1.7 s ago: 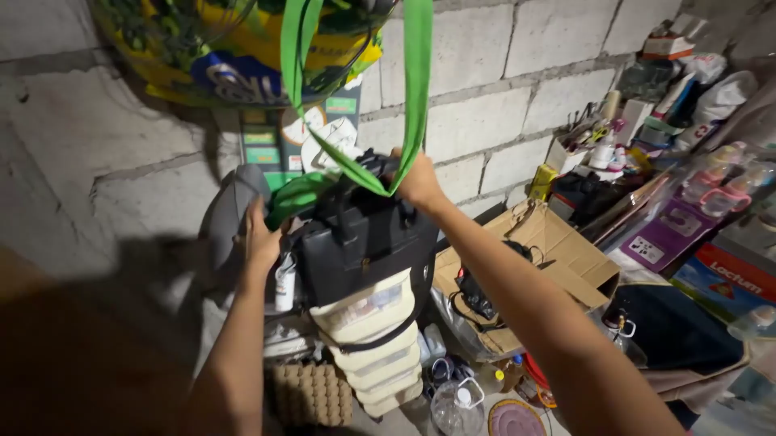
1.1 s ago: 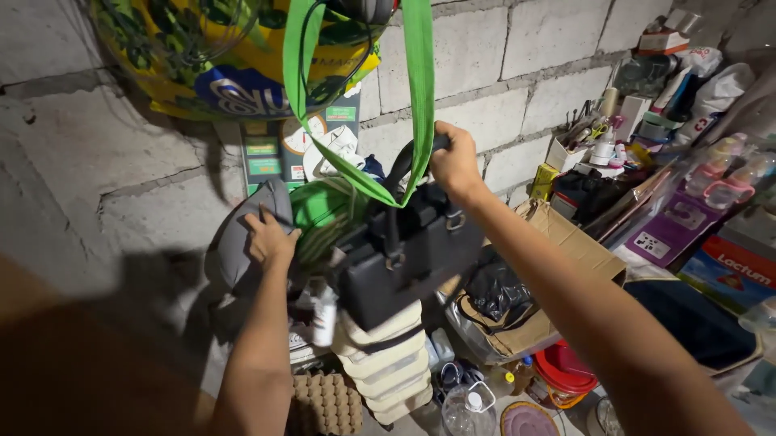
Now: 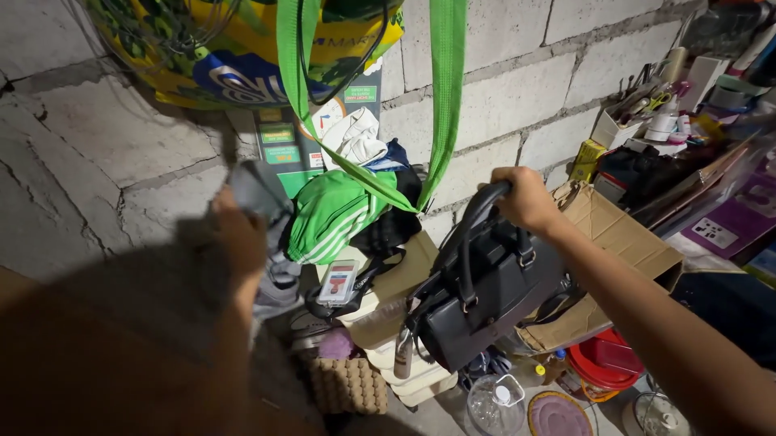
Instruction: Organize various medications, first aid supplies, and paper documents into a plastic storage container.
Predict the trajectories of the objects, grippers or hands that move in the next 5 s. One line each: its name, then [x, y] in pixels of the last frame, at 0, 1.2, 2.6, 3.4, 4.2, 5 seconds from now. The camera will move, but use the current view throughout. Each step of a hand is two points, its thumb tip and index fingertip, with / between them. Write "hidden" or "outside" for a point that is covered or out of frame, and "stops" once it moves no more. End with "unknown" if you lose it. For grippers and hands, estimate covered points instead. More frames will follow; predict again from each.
black leather handbag: [491, 293] [659, 250] [673, 252] stops
grey padded baby carrier: [257, 236] [642, 77] [634, 226] [629, 219] [600, 228] [609, 208]
small black sling bag: hidden [536, 249] [536, 249] [506, 274] [507, 212] [516, 170]
left hand: [258, 214]/[227, 188] [649, 137]/[684, 102] [586, 252]/[573, 228] [507, 244]/[500, 235] [509, 187]/[498, 182] [494, 154]/[488, 150]
right hand: [488, 193]/[496, 194] [663, 170]/[673, 165] [579, 222]/[585, 210] [610, 242]/[598, 228] [580, 237]/[571, 224] [593, 202]/[592, 190]

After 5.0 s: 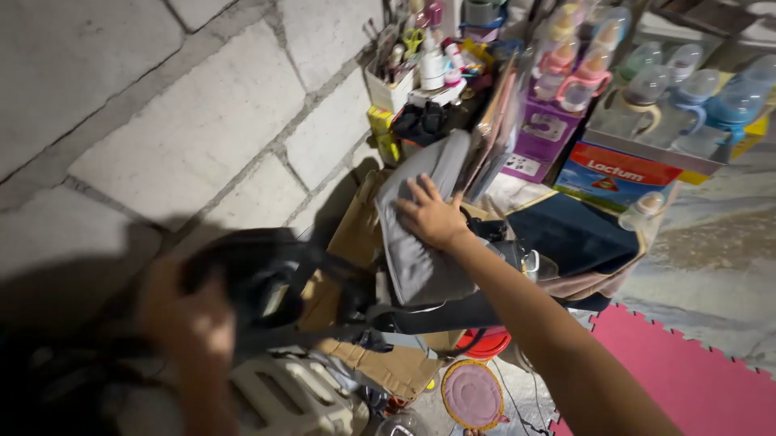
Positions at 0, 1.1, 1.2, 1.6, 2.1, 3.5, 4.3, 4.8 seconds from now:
grey padded baby carrier: [424, 218] [422, 251] [424, 252] [446, 240] [455, 217] [385, 219] stops
small black sling bag: [255, 291] [251, 336] [254, 334] [268, 325] outside outside outside outside
left hand: [210, 278]/[193, 280] [221, 323]/[210, 324] [223, 322]/[210, 323] [250, 318]/[243, 290] [216, 426]/[240, 400] outside/[231, 421] outside outside
right hand: [404, 219]/[398, 201] [368, 287]/[363, 282] [371, 285]/[366, 281] [384, 254]/[372, 254] [386, 230]/[380, 228] [295, 347]/[299, 352] outside outside

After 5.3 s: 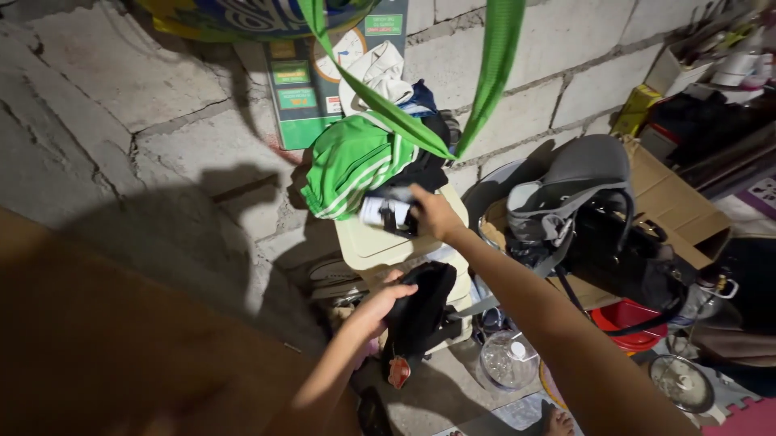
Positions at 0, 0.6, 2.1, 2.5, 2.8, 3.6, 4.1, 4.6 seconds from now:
small black sling bag: [418, 309] [467, 288] [646, 194] outside [749, 128] [678, 205] stops
ID badge with black lanyard: [388, 212] [532, 163] hidden hidden hidden hidden hidden hidden
left hand: [412, 286]/[412, 279] [461, 255]/[462, 250] [652, 142]/[662, 135] [766, 75]/outside [674, 158]/[678, 141] [580, 191]/[582, 178] [445, 219]/[448, 204] [424, 237]/[420, 218]
right hand: [411, 213]/[404, 196] [518, 192]/[507, 183] [648, 265]/[648, 229] outside [736, 147]/[749, 149] [630, 193]/[619, 188] [518, 234]/[513, 232] [462, 237]/[452, 242]

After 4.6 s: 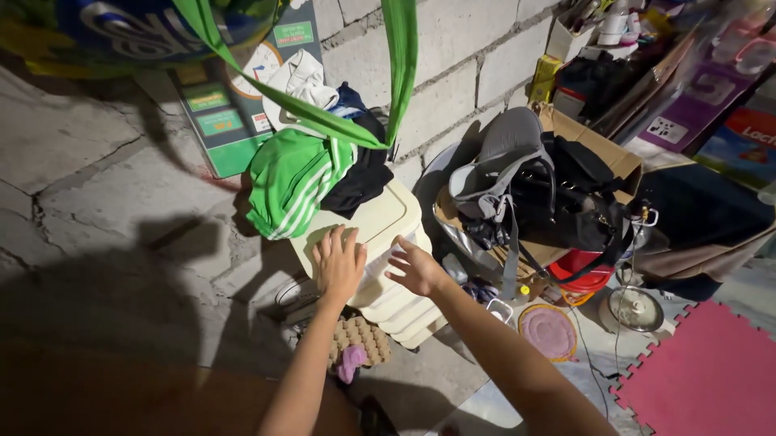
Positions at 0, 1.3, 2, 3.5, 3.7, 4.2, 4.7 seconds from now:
bundle of green, white, blue and black clothes: [318, 157] [316, 144] [337, 208] [649, 32] [632, 30] [551, 128] [562, 124]
left hand: [362, 247]/[354, 230] [322, 125]/[308, 107] [346, 224]/[351, 208] [645, 38]/[694, 9] [620, 42]/[656, 22] [530, 133]/[528, 116] [499, 117]/[494, 104]
right hand: [399, 238]/[394, 244] [466, 273]/[458, 271] [387, 192]/[382, 189] [634, 62]/[680, 26] [624, 63]/[640, 45] [550, 156]/[548, 131] [528, 116]/[507, 92]

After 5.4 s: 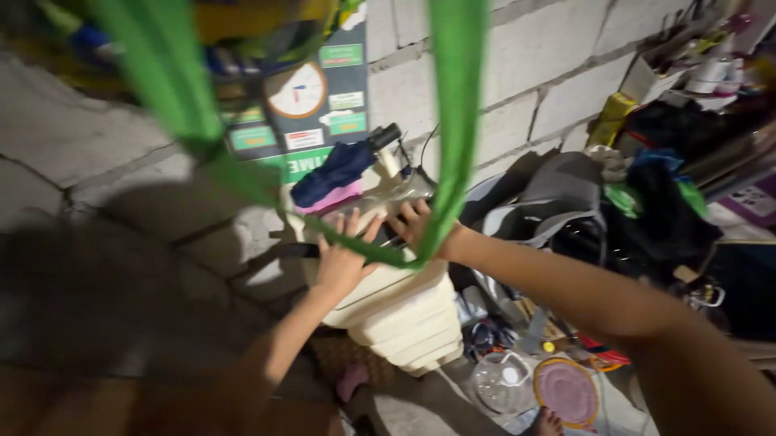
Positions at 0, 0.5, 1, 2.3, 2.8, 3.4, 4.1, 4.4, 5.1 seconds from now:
clear zip pouch with black trim: [364, 224] [324, 214] [335, 190] [311, 199] stops
clear plastic drawer of medical supplies: [394, 308] [394, 308] [394, 308] [394, 308] [393, 307] [409, 354] [376, 403] stops
left hand: [378, 265]/[380, 218] [308, 212]/[308, 207] [327, 190]/[329, 163] [383, 289]/[384, 252] [375, 288]/[375, 256] [384, 281]/[383, 258] [375, 291]/[377, 260] [374, 305]/[376, 272] [375, 298]/[374, 266]
right hand: [408, 255]/[387, 227] [389, 208]/[379, 170] [391, 205]/[386, 177] [398, 305]/[392, 310] [389, 298]/[399, 300] [432, 392]/[436, 379] outside [407, 360]/[424, 333] [400, 355]/[438, 333]

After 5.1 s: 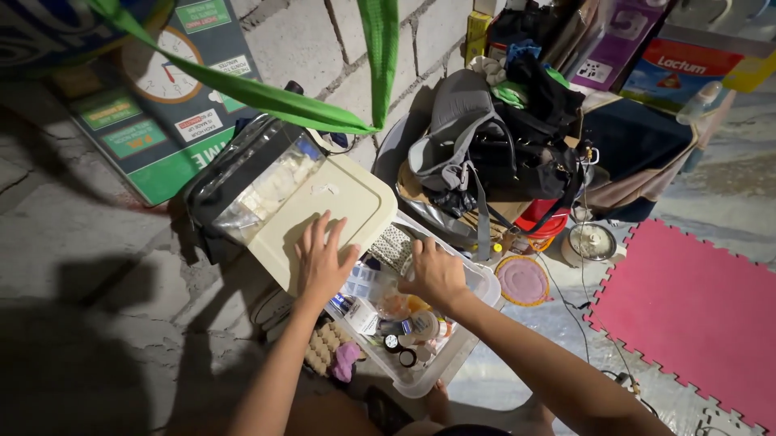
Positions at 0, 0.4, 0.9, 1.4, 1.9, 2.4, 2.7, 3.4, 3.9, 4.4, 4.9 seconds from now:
white polka-dot pouch: [394, 248] [399, 264] [428, 243] [304, 140] [310, 133] [307, 139] stops
folded white paper: hidden hidden hidden hidden hidden [428, 225] [428, 221] [479, 196] [455, 218] [453, 236] [462, 247]
left hand: [354, 247]/[341, 219] [371, 261]/[380, 232] [381, 247]/[376, 207] [346, 166]/[315, 134] [341, 153]/[313, 139] [342, 165]/[307, 164] [348, 170]/[297, 161] [419, 221]/[425, 203] [455, 234]/[410, 183] [449, 246]/[453, 223] [458, 262]/[467, 238]
right hand: [398, 286]/[422, 252] [401, 303]/[427, 270] [463, 298]/[498, 282] [430, 254]/[436, 212] [435, 267]/[427, 247] [449, 256]/[450, 237] [454, 241]/[459, 240] [540, 207]/[535, 213] [494, 232]/[488, 229] [467, 240]/[455, 237] [472, 241]/[474, 229]

